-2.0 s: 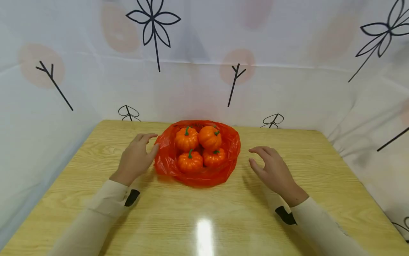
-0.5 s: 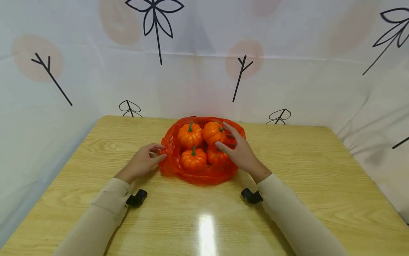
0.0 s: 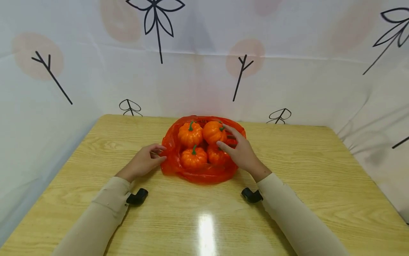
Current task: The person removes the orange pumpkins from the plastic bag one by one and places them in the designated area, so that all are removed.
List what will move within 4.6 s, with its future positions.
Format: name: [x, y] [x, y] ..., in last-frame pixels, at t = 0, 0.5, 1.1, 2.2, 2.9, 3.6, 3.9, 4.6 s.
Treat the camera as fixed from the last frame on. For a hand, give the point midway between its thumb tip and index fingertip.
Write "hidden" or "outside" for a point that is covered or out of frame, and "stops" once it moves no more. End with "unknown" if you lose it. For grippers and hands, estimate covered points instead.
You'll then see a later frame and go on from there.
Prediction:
small orange pumpkin: [215, 133] [215, 134] [227, 132] [252, 139] [255, 144] [259, 147] stops
right hand: [225, 134] [226, 134] [238, 134] [260, 140] [264, 143] [267, 146] stops

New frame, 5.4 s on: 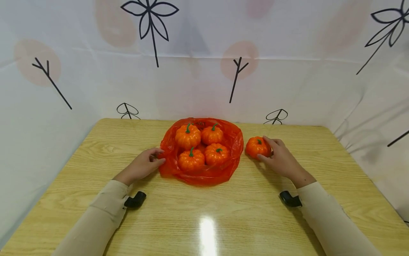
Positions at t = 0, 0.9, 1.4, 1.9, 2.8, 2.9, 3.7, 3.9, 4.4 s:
small orange pumpkin: [217, 154] [217, 154] [217, 154] [217, 154] [217, 154] [217, 154] [217, 155] [221, 151] [228, 141]
right hand: [267, 147] [261, 146] [249, 148] [233, 145] [220, 153] stops

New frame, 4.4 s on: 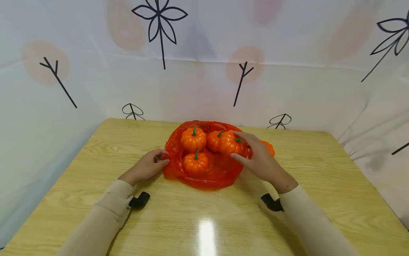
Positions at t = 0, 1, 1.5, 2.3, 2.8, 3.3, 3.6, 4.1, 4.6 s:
small orange pumpkin: [233, 144] [278, 136] [290, 141] [290, 152] [288, 155] stops
right hand: [238, 145] [288, 133] [299, 139] [295, 149] [293, 151] [291, 152] [291, 152] [297, 146] [287, 143]

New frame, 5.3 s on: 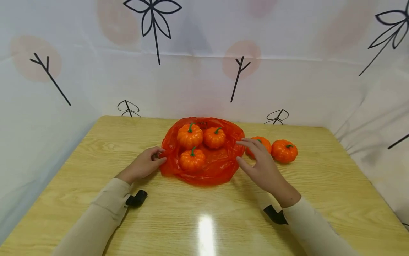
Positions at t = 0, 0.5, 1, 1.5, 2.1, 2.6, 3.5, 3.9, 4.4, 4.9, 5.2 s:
right hand: [242, 151] [218, 152] [203, 151] [200, 157] [202, 160] [202, 162] [202, 162] [203, 159] [200, 160] [196, 162] [199, 160]

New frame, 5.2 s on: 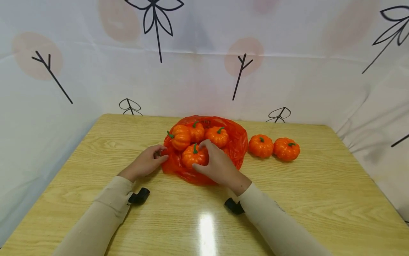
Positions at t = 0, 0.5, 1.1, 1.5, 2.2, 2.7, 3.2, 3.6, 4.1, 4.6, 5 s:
small orange pumpkin: [195, 156] [202, 153] [228, 139] [247, 139] [276, 132] [299, 132] [311, 136] [314, 140] [312, 144] [309, 147] [310, 148]
right hand: [201, 158] [209, 154] [237, 140] [258, 140] [288, 131] [313, 131] [323, 133] [325, 136] [322, 139] stops

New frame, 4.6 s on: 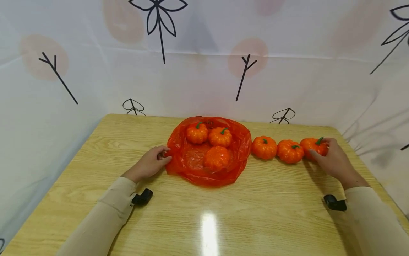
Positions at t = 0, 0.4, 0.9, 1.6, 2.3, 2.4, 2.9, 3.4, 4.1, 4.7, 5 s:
small orange pumpkin: [217, 158] [217, 158] [217, 158] [217, 158] [217, 158] [217, 158] [216, 161] [218, 161] [228, 149] [249, 153] [256, 154]
right hand: [324, 144] [326, 144] [312, 135] [260, 142] [225, 152] [222, 153] [219, 162] [222, 162] [233, 149] [256, 151] [261, 151]

